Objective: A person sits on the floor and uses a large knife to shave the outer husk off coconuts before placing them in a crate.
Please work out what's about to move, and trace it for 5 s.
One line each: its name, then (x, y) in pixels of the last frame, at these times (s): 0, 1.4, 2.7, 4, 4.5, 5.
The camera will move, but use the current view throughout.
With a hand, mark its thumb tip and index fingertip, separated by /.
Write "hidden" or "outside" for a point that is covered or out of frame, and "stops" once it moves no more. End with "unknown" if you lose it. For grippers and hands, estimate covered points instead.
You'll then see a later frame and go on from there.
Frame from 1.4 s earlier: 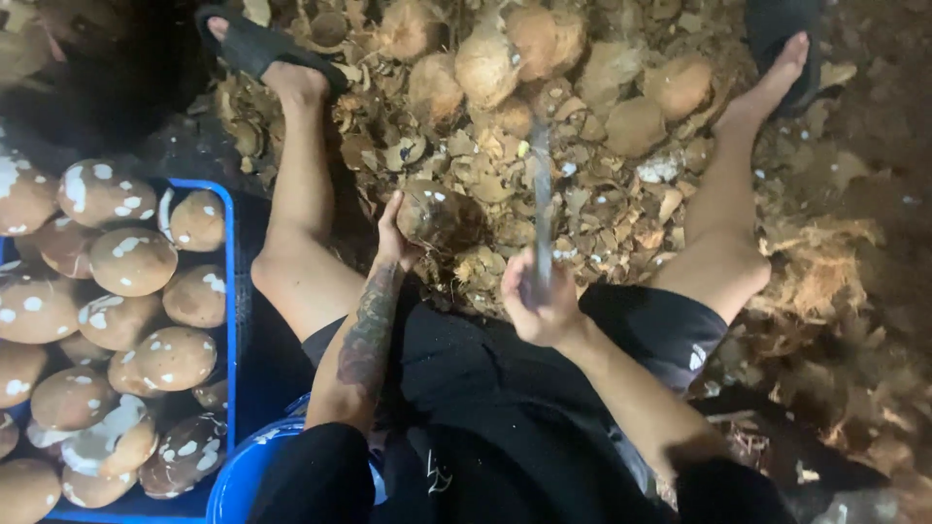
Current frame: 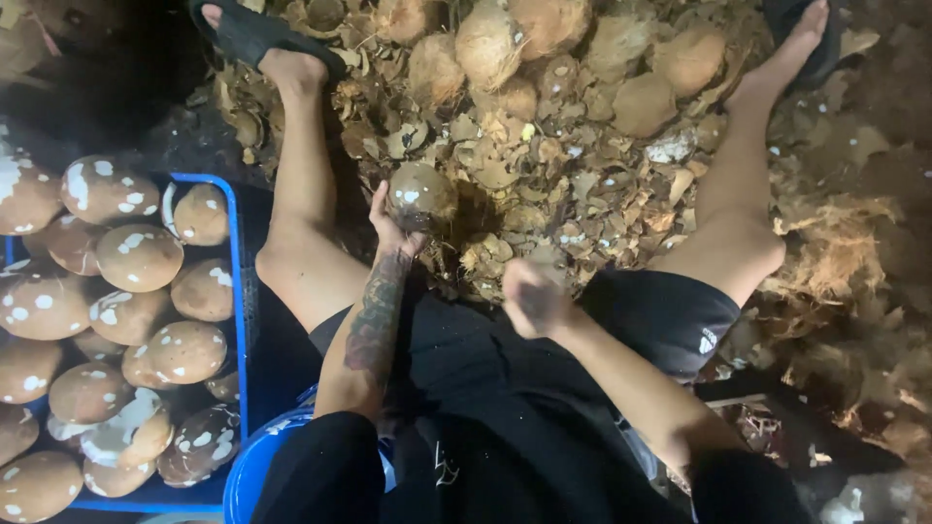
brown coconut with white patches: (421, 198) (445, 211) (435, 212) (224, 269) (122, 478) outside
large curved knife: (542, 279) (493, 245) (486, 247) (395, 272) (263, 446) (296, 459)
left hand: (381, 178)/(414, 178) (422, 179)/(440, 179) (400, 185)/(430, 182) (163, 305)/(195, 247) (86, 516)/(70, 460) outside/(141, 515)
right hand: (505, 295)/(509, 304) (508, 294)/(507, 301) (508, 301)/(515, 303) (449, 347)/(434, 343) (364, 493)/(347, 501) (360, 469)/(362, 473)

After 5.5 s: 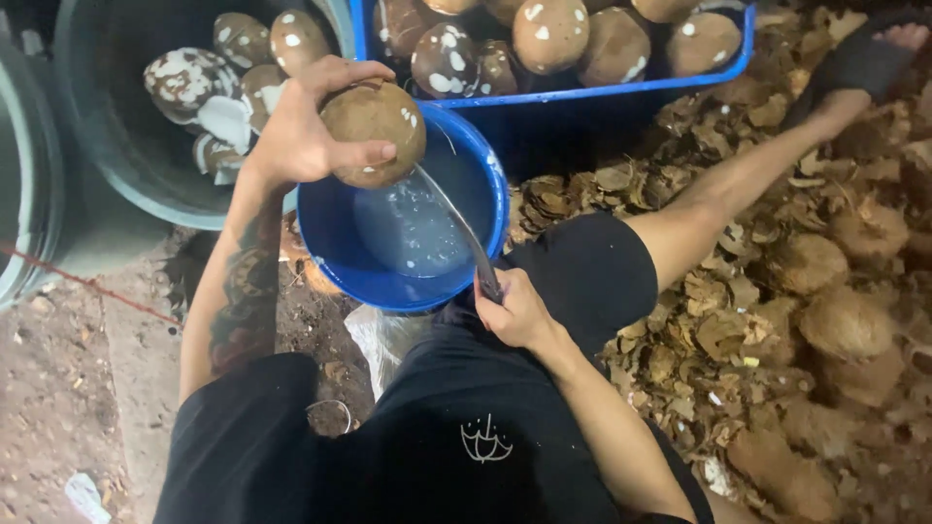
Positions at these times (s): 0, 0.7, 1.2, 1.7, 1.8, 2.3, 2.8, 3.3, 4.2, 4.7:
brown coconut with white patches: (373, 134) (373, 123) (366, 129) (369, 136) (373, 130) (353, 154) (346, 164) (344, 165) (362, 177) (368, 176)
large curved knife: (469, 236) (465, 234) (471, 234) (480, 228) (486, 224) (487, 214) (471, 227) stops
left hand: (385, 155)/(385, 78) (395, 154)/(382, 63) (392, 158)/(377, 64) (400, 161)/(366, 74) (405, 161)/(370, 76) (367, 196)/(360, 121) (385, 181)/(335, 158) (390, 187)/(358, 157) (387, 207)/(356, 161) (398, 201)/(367, 166)
right hand: (479, 301)/(482, 308) (482, 298)/(487, 302) (479, 299)/(483, 306) (492, 300)/(487, 302) (497, 301)/(491, 296) (516, 284)/(506, 281) (484, 260)/(488, 268) (471, 252)/(482, 273) (459, 261)/(459, 272) (459, 261)/(456, 266)

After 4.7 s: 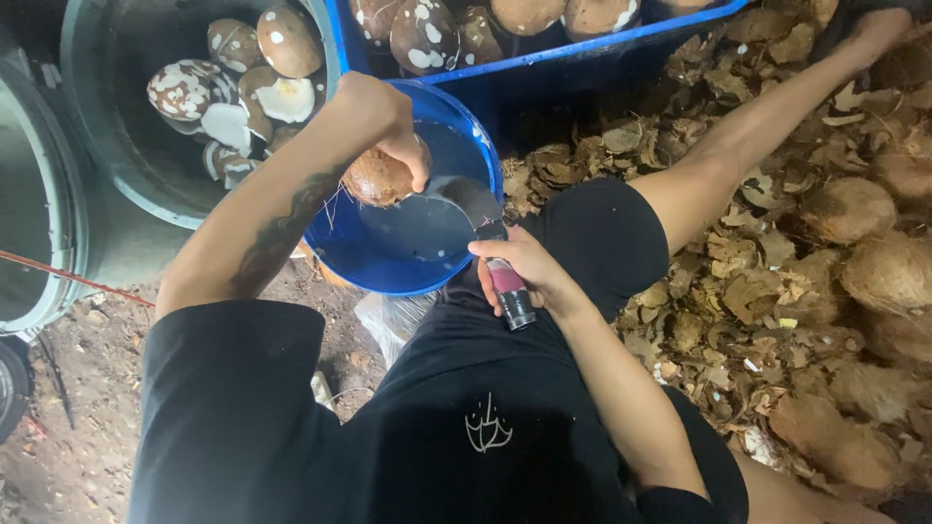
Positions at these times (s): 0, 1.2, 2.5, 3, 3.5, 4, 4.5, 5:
brown coconut with white patches: (383, 166) (393, 162) (736, 218) (692, 224) (676, 227) (691, 224) (680, 225) (671, 227)
large curved knife: (484, 213) (486, 211) (766, 388) (670, 323) (632, 321) (671, 279) (664, 360) (782, 433)
left hand: (414, 190)/(382, 155) (428, 183)/(391, 140) (786, 188)/(753, 179) (740, 192)/(708, 204) (725, 199)/(693, 203) (737, 205)/(709, 202) (728, 193)/(699, 209) (711, 198)/(691, 210)
right hand: (478, 249)/(476, 254) (477, 252)/(479, 264) (705, 364)/(705, 379) (639, 334)/(637, 337) (607, 322)/(598, 327) (622, 323)/(638, 318) (653, 353)/(630, 368) (719, 376)/(715, 381)

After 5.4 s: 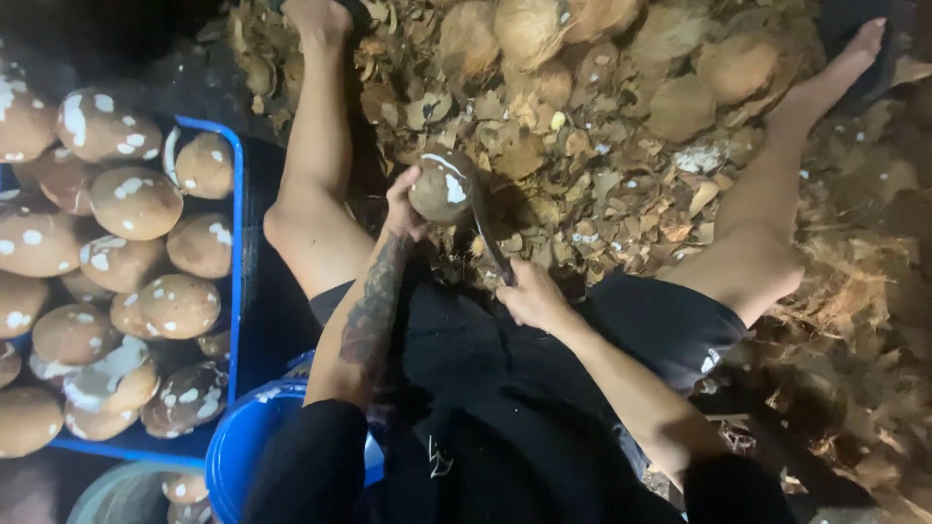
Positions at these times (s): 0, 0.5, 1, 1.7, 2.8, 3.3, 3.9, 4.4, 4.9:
brown coconut with white patches: (441, 188) (428, 180) (431, 179) (437, 184) (444, 194) (443, 192) (419, 187) (446, 196) (438, 190)
large curved knife: (486, 236) (532, 262) (528, 222) (588, 219) (524, 223) (516, 240) (520, 238) (483, 237) (503, 233)
left hand: (414, 166)/(439, 163) (392, 153)/(427, 153) (394, 152)/(426, 150) (410, 156)/(436, 159) (412, 158)/(441, 162) (412, 166)/(438, 168) (381, 160)/(419, 156) (420, 167)/(435, 169) (408, 155)/(433, 161)
right hand: (497, 295)/(503, 302) (489, 322)/(501, 353) (523, 274)/(525, 287) (518, 278)/(519, 300) (511, 275)/(518, 288) (512, 281)/(518, 294) (518, 277)/(518, 284) (489, 283)/(493, 281) (502, 295)/(503, 291)

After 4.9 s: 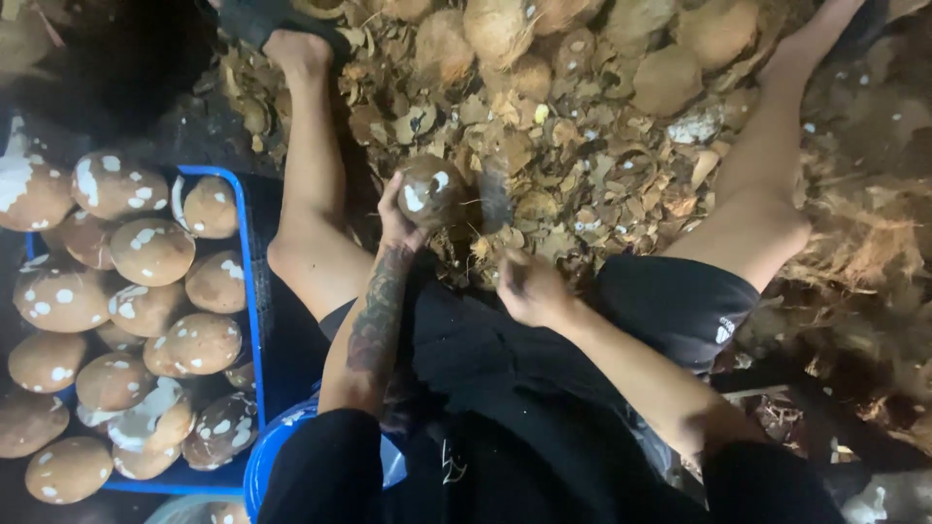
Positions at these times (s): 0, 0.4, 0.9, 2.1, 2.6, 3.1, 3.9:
large curved knife: (498, 226) (540, 205) (483, 238) (526, 210) (497, 236) (485, 231) (491, 238)
left hand: (396, 162)/(423, 165) (400, 162)/(426, 163) (396, 159)/(436, 159) (387, 164)/(419, 160) (401, 167)/(426, 160) (393, 166)/(418, 162) (410, 176)/(431, 175)
right hand: (505, 287)/(505, 283) (512, 261)/(517, 274) (499, 279)/(506, 276) (513, 261)/(517, 267) (501, 289)/(511, 301) (487, 283)/(497, 297) (500, 295)/(510, 306)

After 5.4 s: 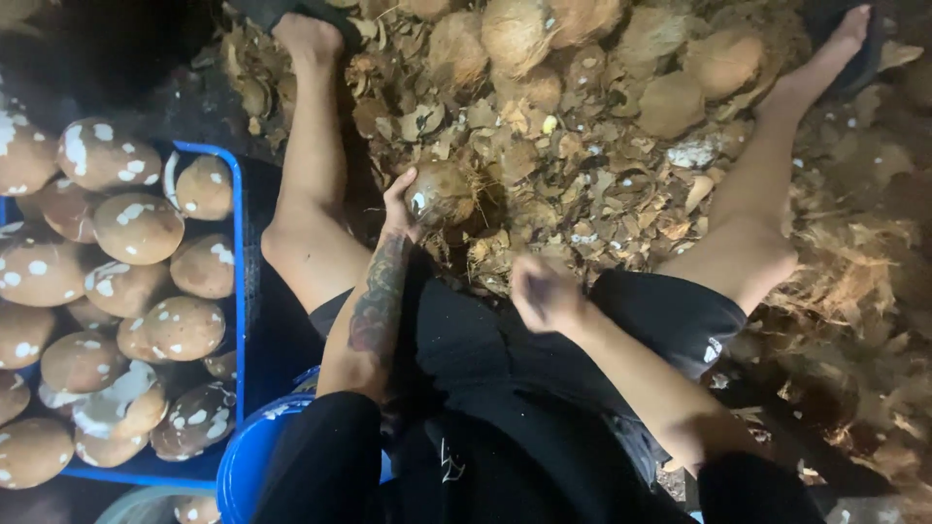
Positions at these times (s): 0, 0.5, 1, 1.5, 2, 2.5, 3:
large curved knife: (536, 279) (528, 214) (484, 239) (599, 261) (526, 228) (490, 237) (571, 302)
left hand: (412, 167)/(431, 164) (392, 162)/(425, 159) (426, 184)/(431, 157) (416, 180)/(437, 169) (398, 165)/(426, 163) (416, 180)/(439, 153) (418, 175)/(437, 167)
right hand: (514, 289)/(519, 295) (512, 276)/(515, 281) (493, 290)/(501, 300) (507, 322)/(517, 334) (518, 282)/(525, 298) (498, 290)/(509, 301) (501, 295)/(512, 291)

